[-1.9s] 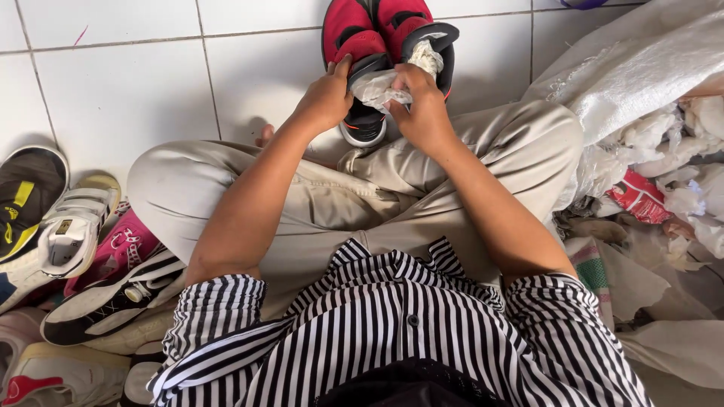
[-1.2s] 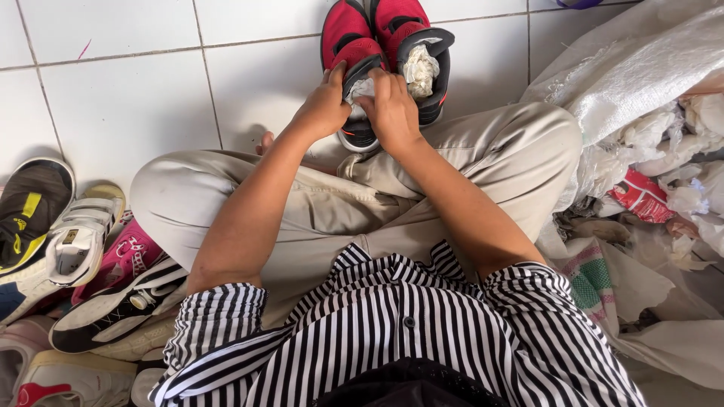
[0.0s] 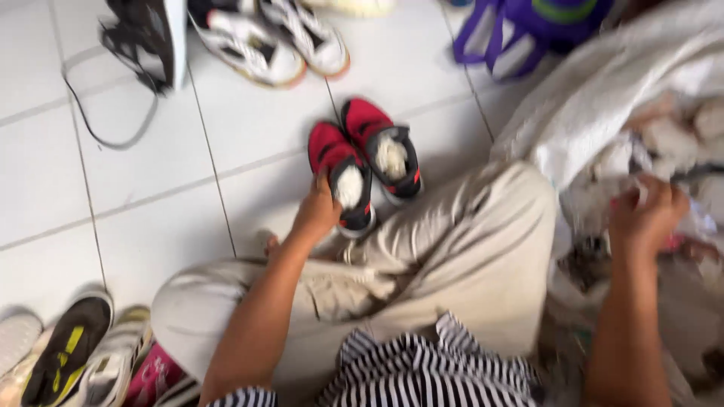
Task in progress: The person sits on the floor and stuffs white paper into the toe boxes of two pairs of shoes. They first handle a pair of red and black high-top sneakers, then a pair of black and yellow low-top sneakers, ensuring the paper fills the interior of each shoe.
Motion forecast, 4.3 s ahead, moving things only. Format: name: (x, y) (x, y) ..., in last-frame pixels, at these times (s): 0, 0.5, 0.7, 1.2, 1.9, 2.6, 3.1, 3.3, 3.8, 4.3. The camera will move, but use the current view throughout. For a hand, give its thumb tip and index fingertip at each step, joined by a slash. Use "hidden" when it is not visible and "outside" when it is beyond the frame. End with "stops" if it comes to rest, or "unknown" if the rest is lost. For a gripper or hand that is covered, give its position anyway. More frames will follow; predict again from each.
red and black high-top sneaker: (340, 175) (343, 172) (341, 173) (338, 172) (335, 171) (336, 170) (336, 172) (331, 174) (322, 177) (322, 177)
red and black high-top sneaker: (384, 149) (384, 149) (384, 149) (384, 149) (384, 149) (376, 143) (366, 148) (375, 140) (372, 134) (357, 145)
large white paper wad: hidden hidden hidden (612, 156) (377, 159) (398, 157) (380, 157) (391, 154) (386, 160) (384, 153)
left hand: (335, 198)/(323, 161) (338, 197)/(326, 161) (339, 198)/(324, 164) (337, 201)/(316, 165) (336, 199)/(320, 164) (340, 193)/(326, 162) (328, 190)/(323, 178) (323, 196)/(316, 184) (331, 194)/(312, 182) (329, 198)/(308, 177)
right hand: (632, 188)/(640, 170) (607, 163)/(618, 155) (632, 172)/(638, 181) (627, 190)/(643, 184) (396, 164)/(406, 161) (409, 157)/(428, 117) (398, 170)/(398, 137) (414, 160)/(408, 135) (406, 152)/(401, 154) (398, 156)/(409, 122)

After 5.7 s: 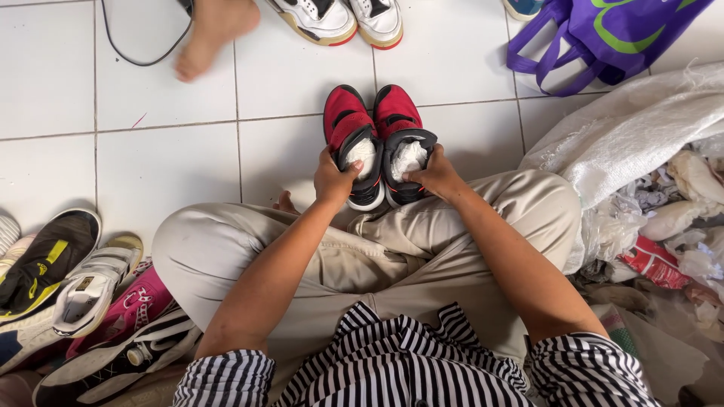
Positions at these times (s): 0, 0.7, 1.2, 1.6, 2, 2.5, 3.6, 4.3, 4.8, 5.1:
red and black high-top sneaker: (353, 145) (362, 146) (376, 136) (397, 127) (428, 103) (500, 69) (483, 91) hidden hidden hidden
red and black high-top sneaker: (403, 141) (537, 124) (537, 124) (537, 124) (532, 83) (593, 54) (524, 120) hidden hidden hidden
small white striped sneaker: (97, 286) (97, 286) (97, 286) (97, 286) (97, 286) (97, 286) (97, 286) (97, 286) (97, 286) (95, 267)
black and white sneaker with dial: (116, 356) (116, 356) (116, 356) (116, 356) (116, 356) (116, 356) (116, 356) (125, 343) (143, 340) (144, 338)
large white woven sack: (639, 220) (639, 220) (696, 236) (689, 225) (689, 225) (689, 225) hidden hidden hidden hidden
left hand: (362, 159)/(330, 147) (360, 164)/(333, 166) (374, 160)/(344, 155) (393, 151)/(363, 136) (427, 131)/(395, 111) (503, 92)/(473, 70) (276, 234)/(268, 206) (89, 350)/(57, 353) (91, 296)/(38, 301) (106, 287)/(88, 296)
right hand: (401, 173)/(428, 150) (444, 147)/(458, 120) (565, 178)/(582, 170) (476, 165)/(489, 143) (444, 160)/(475, 107) (520, 122)/(564, 77) (351, 133)/(351, 100) (165, 351)/(142, 312) (163, 332)/(149, 312) (168, 221)/(186, 217)

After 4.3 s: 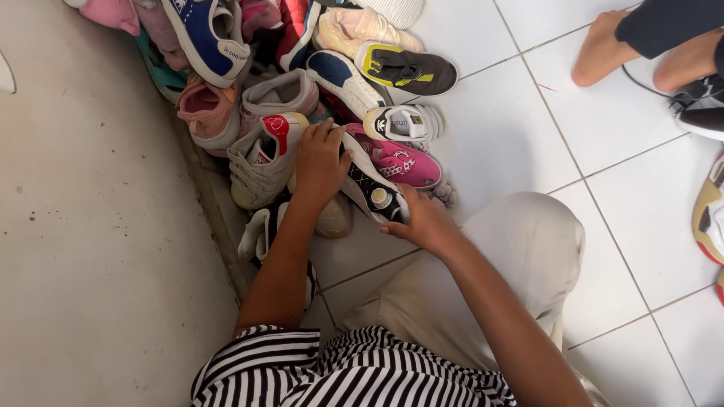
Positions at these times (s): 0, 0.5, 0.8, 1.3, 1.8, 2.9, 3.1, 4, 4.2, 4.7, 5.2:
black and yellow low-top sneaker: (407, 69) (407, 69) (407, 69) (407, 69) (407, 69) (407, 69) (407, 69) (407, 69) (411, 69) (451, 39) (443, 102)
small white striped sneaker: (404, 123) (404, 123) (411, 118) (409, 123) (396, 128) (404, 138) (416, 127) (428, 132) (440, 126) (462, 127) (467, 134)
blue sneaker with white straps: (207, 36) (207, 36) (207, 36) (207, 36) (207, 36) (189, 17) (185, 18) (228, 44) stops
left hand: (350, 152)/(342, 128) (392, 131)/(385, 96) (392, 132)/(379, 119) (387, 143)/(379, 134) (343, 111)/(341, 105) (242, 71)/(228, 65) (246, 68)/(224, 67) (363, 66)/(360, 48) (381, 80)/(392, 55) (421, 79)/(403, 81) (441, 117)/(426, 115)
right hand: (381, 226)/(398, 184) (393, 213)/(396, 187) (474, 164)/(472, 171) (410, 201)/(417, 188) (396, 174)/(401, 145) (396, 165)/(408, 148) (405, 163)/(413, 149) (422, 165)/(429, 149) (437, 159)/(442, 146) (431, 137)/(463, 104) (398, 153)/(440, 111)

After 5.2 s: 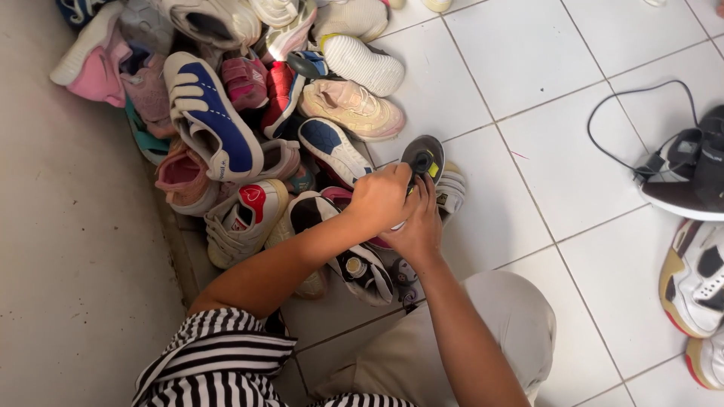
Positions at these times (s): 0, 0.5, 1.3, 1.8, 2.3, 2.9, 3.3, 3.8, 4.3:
black and yellow low-top sneaker: (420, 167) (398, 187) (479, 244) outside (625, 379) (612, 373) outside outside (617, 395)
black and yellow low-top sneaker: (362, 64) (366, 65) (450, 78) outside outside outside outside (605, 391) (592, 362)
left hand: (416, 186)/(401, 183) (350, 68)/(329, 37) (428, 121)/(452, 81) (659, 389)/(682, 401) outside (576, 350)/(560, 334) outside/(610, 387) (597, 401)/(603, 379) (584, 361)/(595, 343)
right hand: (375, 216)/(415, 179) (373, 233)/(390, 193) (490, 297)/(503, 252) outside (561, 386)/(606, 395) (574, 392)/(599, 396) outside outside outside

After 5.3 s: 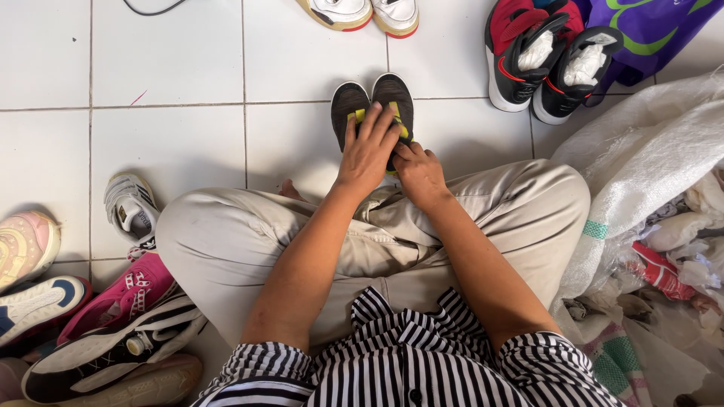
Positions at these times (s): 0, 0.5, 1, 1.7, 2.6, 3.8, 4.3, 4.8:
black and yellow low-top sneaker: (393, 115) (396, 116) (397, 121) (397, 121) (397, 121) (391, 121) (394, 130) (391, 125)
oblong white paper wad: hidden hidden hidden (704, 232) (424, 148) (413, 139) (408, 137) (407, 130)
left hand: (383, 139)/(395, 121) (397, 144)/(383, 133) (402, 145)/(399, 127) (402, 149)/(398, 122) (405, 161)/(395, 122) (404, 155)/(398, 116) (393, 124)/(387, 120) (392, 127)/(388, 132)
right hand: (399, 172)/(397, 160) (403, 174)/(412, 147) (478, 174)/(483, 156) (687, 230)/(721, 231) (435, 163)/(439, 143) (412, 155)/(413, 127) (411, 146)/(418, 124) (414, 138)/(424, 129)

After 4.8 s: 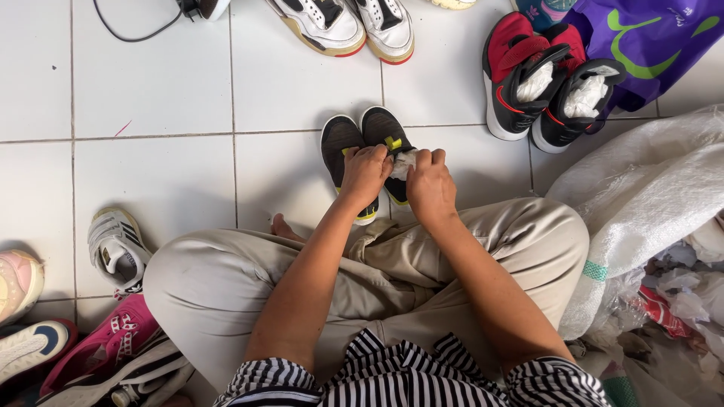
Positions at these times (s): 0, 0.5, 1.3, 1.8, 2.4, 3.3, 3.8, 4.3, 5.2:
oblong white paper wad: (404, 165) (405, 162) (405, 171) (403, 161) (402, 151) (421, 169) (421, 169) (421, 169) hidden
crumpled bluish-white paper: hidden hidden hidden hidden hidden (650, 258) (650, 258) (648, 267) (410, 172)
left hand: (388, 156)/(385, 160) (387, 155)/(382, 162) (387, 152)/(383, 159) (393, 156)/(391, 154) (398, 169)/(390, 149) (494, 208)/(514, 196) (615, 252)/(632, 254) (543, 224)/(559, 224) (394, 199)/(392, 171)
right hand: (412, 170)/(421, 161) (398, 176)/(423, 156) (414, 182)/(411, 161) (409, 163)/(416, 151) (405, 165)/(417, 152) (662, 309)/(691, 287) (618, 246)/(674, 246) (645, 271)/(659, 267) (413, 168)/(420, 160)

